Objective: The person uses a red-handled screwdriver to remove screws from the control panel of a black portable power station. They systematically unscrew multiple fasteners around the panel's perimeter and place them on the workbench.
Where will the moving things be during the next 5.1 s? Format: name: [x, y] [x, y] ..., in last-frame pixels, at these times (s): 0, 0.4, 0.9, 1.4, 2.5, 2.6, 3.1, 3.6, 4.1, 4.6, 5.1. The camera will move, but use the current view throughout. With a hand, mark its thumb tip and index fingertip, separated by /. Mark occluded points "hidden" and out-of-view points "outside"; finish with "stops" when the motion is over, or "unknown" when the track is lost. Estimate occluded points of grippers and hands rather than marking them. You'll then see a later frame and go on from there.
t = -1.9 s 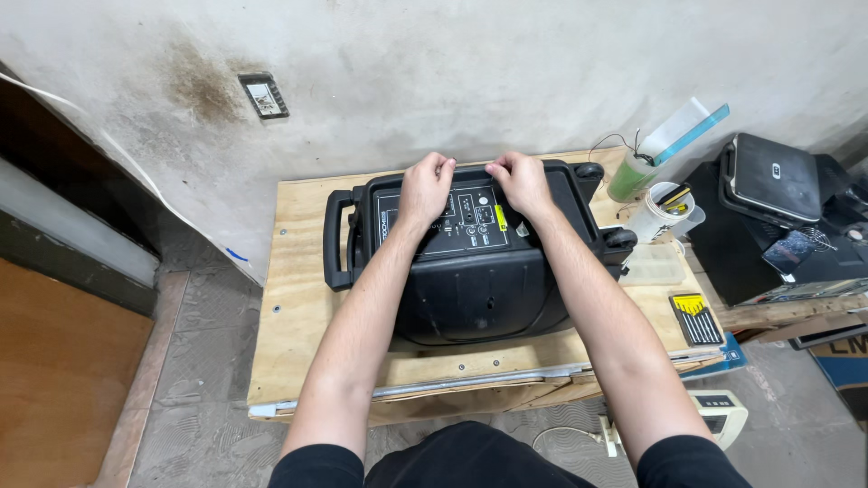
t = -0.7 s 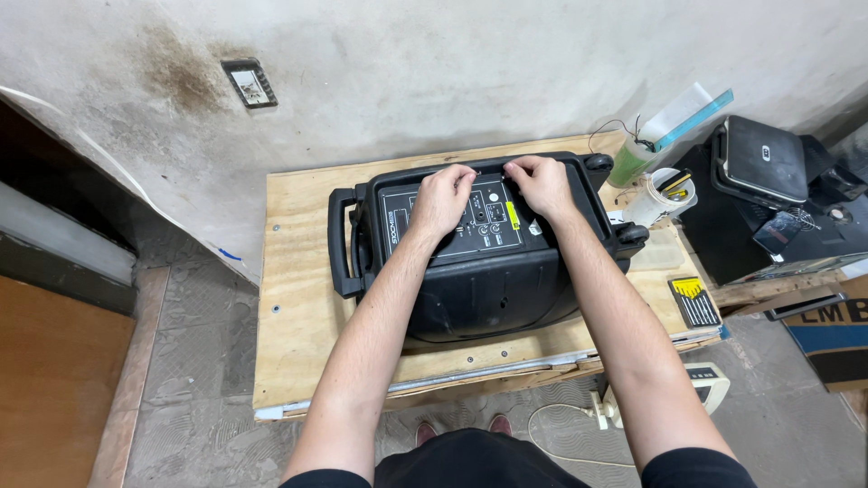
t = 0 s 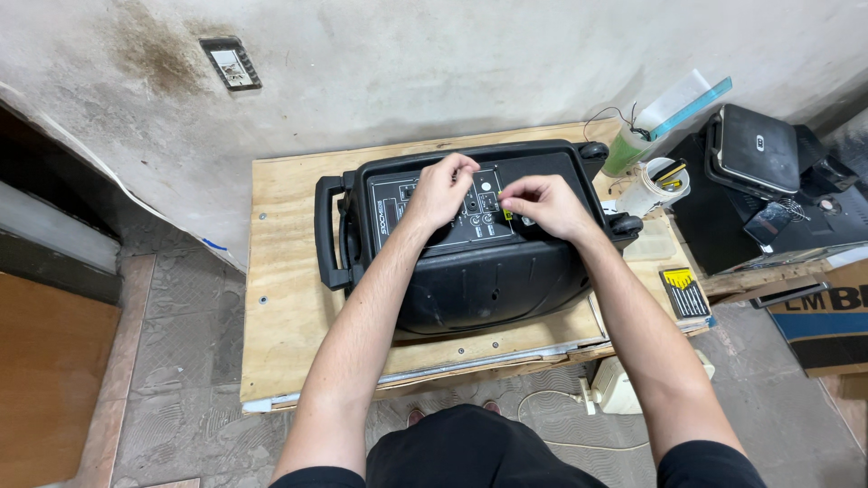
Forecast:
left hand: [471, 167]/[476, 164] [451, 155]/[463, 163] [459, 168]/[474, 161] [460, 167]/[474, 162] [460, 179]/[472, 166] [460, 178]/[470, 166] [453, 173]/[465, 164] [453, 172]/[466, 175] [444, 165]/[457, 162] [442, 157]/[446, 161] [440, 161]/[438, 164]
right hand: [501, 204]/[498, 194] [517, 232]/[515, 230] [513, 231]/[515, 232] [513, 233]/[510, 228] [468, 198]/[468, 192] [469, 195]/[468, 193] [461, 192]/[456, 195] [456, 191]/[452, 194] [472, 231]/[463, 229] [469, 240]/[464, 238] [477, 218]/[468, 212]

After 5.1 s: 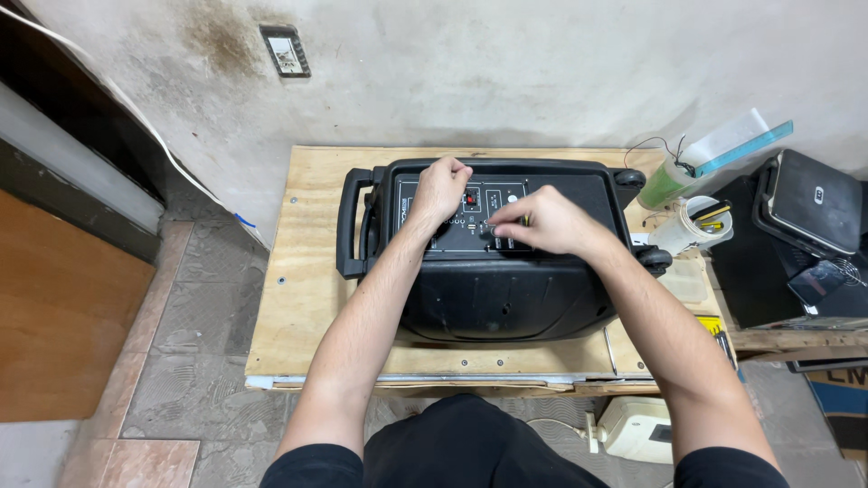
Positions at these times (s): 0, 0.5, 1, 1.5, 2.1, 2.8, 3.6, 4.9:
left hand: [469, 170]/[467, 173] [489, 176]/[486, 175] [493, 179]/[488, 176] [468, 150]/[467, 160] [441, 165]/[442, 173] [438, 158]/[434, 168] [443, 168]/[441, 171] [443, 169]/[436, 174]
right hand: [496, 231]/[488, 224] [514, 152]/[518, 149] [515, 163]/[518, 154] stops

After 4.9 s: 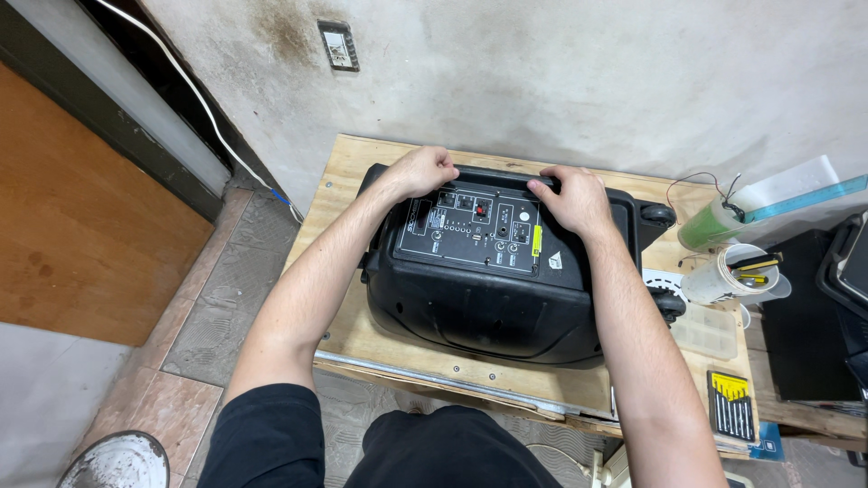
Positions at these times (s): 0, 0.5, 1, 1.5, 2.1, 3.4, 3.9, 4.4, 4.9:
left hand: [456, 175]/[450, 179] [458, 181]/[453, 183] [450, 189]/[453, 191] [450, 188]/[456, 187] [458, 171]/[461, 177] [427, 183]/[419, 178] [430, 189]/[423, 182] [428, 185]/[422, 179] [411, 187]/[426, 183]

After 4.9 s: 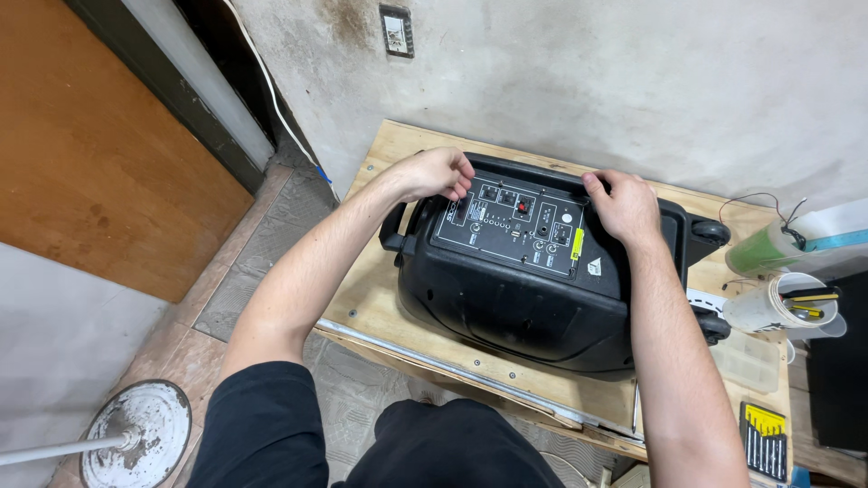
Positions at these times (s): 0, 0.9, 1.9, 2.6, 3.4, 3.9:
left hand: [455, 177]/[470, 175] [486, 235]/[489, 226] [490, 224]/[487, 228] [495, 238]/[494, 233] [479, 256]/[484, 253] [470, 251]/[486, 246]

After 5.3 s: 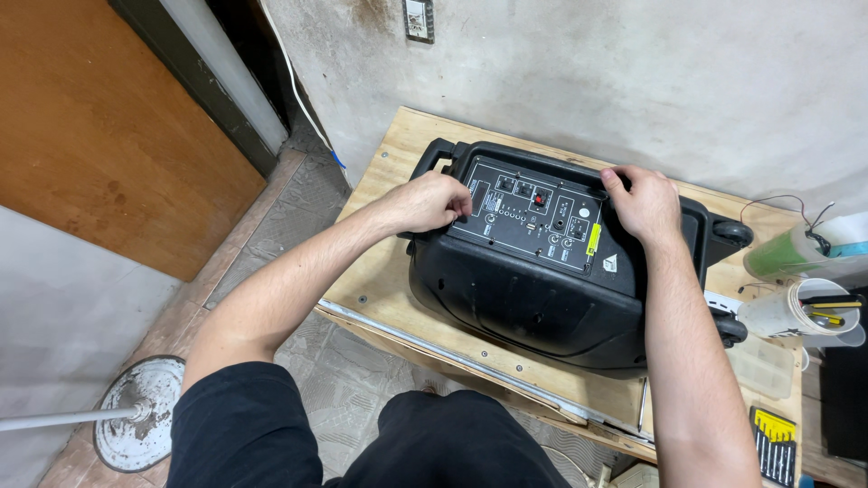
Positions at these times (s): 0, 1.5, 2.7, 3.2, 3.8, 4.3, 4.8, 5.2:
red-handled screwdriver: [644, 386] [644, 386] [644, 386] [644, 386] [644, 386] [645, 386] [660, 400] [720, 399]
left hand: [453, 216]/[465, 215] [450, 227]/[459, 222] [456, 233]/[471, 219] [563, 324]/[573, 294] [557, 316]/[569, 287] [551, 314]/[565, 284] [557, 316]/[571, 284] [564, 322]/[581, 293]
right hand: [606, 168]/[610, 171] [612, 168]/[615, 171] [648, 274]/[665, 264] [636, 329]/[674, 303] [659, 399]/[663, 395] [632, 404]/[642, 413] [637, 434]/[629, 430] [638, 417]/[638, 417]

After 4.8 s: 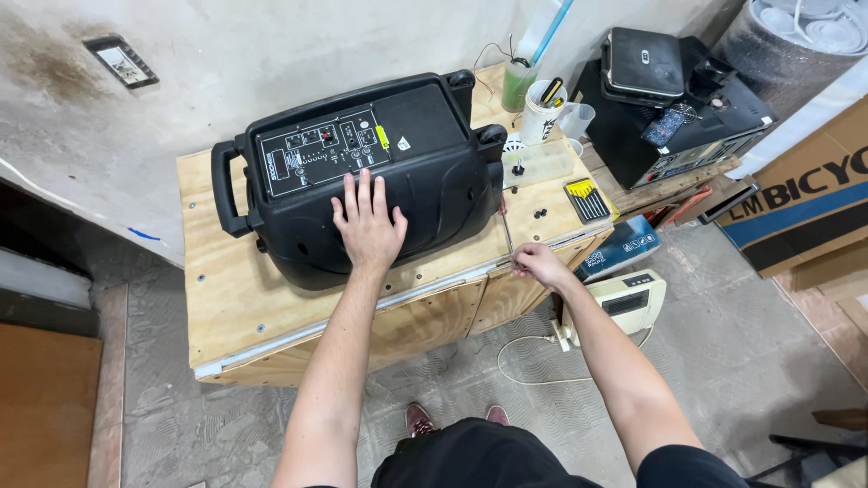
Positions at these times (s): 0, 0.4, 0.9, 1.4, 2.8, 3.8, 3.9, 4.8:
red-handled screwdriver: [505, 221] [513, 177] [474, 100] [378, 31] [322, 44] [313, 42] [312, 45] [310, 50]
left hand: [395, 209]/[380, 176] [401, 209]/[389, 176] [398, 208]/[392, 172] [354, 140]/[354, 129] [329, 63]/[330, 52] [320, 58]/[324, 55] [320, 61]/[324, 58] [325, 66]/[319, 64]
right hand: [512, 257]/[508, 260] [491, 235]/[491, 235] [431, 169]/[426, 160] [368, 102]/[367, 105] [333, 99]/[338, 104] [319, 89]/[318, 80] stops

